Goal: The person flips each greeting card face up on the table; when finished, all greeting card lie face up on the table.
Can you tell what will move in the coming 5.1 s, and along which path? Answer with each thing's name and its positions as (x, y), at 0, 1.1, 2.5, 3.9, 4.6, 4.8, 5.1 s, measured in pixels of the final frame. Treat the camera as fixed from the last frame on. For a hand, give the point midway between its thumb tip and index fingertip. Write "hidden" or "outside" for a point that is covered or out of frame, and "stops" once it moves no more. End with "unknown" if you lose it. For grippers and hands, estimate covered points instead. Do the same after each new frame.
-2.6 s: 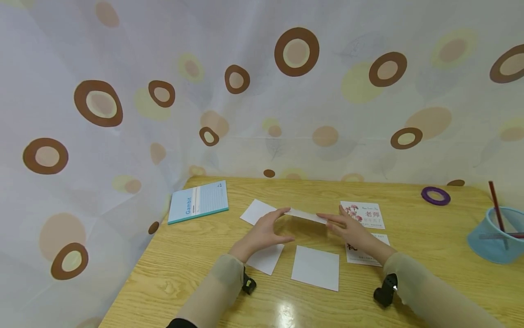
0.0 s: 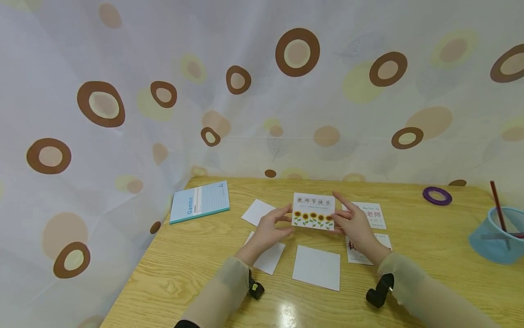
left hand: (298, 214) (301, 209) (302, 210) (309, 210) stops

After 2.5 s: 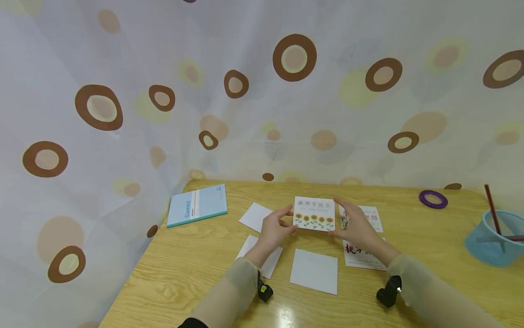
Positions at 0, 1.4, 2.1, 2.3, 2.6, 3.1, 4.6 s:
right hand: (334, 213) (337, 213) (336, 214) (336, 214) (336, 214) (336, 214) (335, 229)

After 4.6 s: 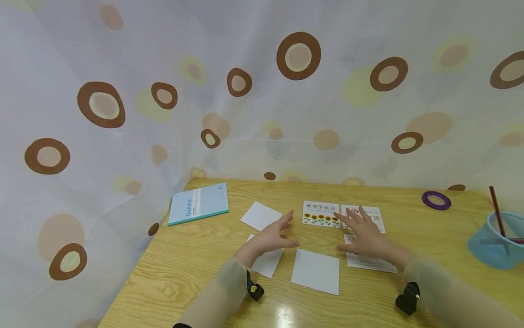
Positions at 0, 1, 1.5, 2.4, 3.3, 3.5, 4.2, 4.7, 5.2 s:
plum blossom greeting card: (316, 272) (316, 272) (317, 272) (314, 267) (316, 260) (316, 259) (316, 254) (317, 247) (320, 243)
left hand: (300, 223) (309, 259) (309, 260) (307, 263) (307, 256) (307, 254) (307, 249) (306, 243) (305, 239)
right hand: (338, 229) (329, 268) (328, 273) (329, 270) (334, 261) (334, 260) (333, 252) (336, 244) (339, 238)

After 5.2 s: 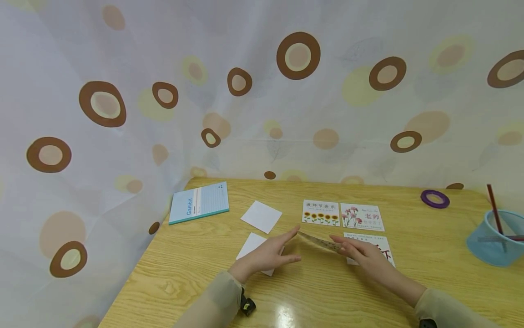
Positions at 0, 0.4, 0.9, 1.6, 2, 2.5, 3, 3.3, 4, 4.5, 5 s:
right hand: (338, 237) (342, 231) (349, 229) (351, 226) (348, 223) (347, 225) (343, 228) (342, 227) (341, 228) stops

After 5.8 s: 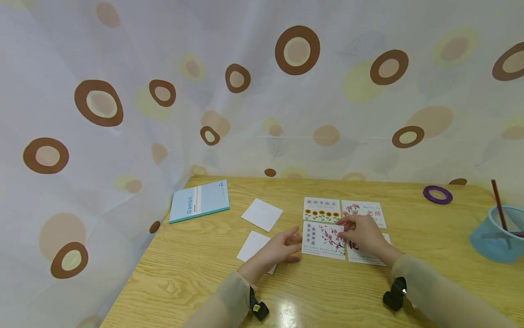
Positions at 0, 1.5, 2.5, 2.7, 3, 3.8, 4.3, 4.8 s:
left hand: (306, 232) (300, 228) (265, 213) (261, 212) (255, 212) (250, 210) stops
right hand: (340, 227) (340, 217) (318, 211) (311, 211) (299, 211) (283, 215) stops

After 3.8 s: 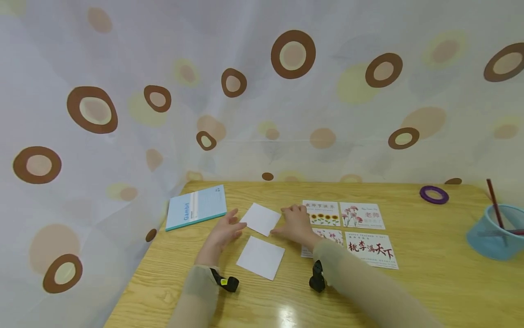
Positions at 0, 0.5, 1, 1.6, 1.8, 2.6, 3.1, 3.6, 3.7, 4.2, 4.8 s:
right hand: (282, 218) (279, 221) (278, 220) (279, 216) (279, 213) (281, 206) stops

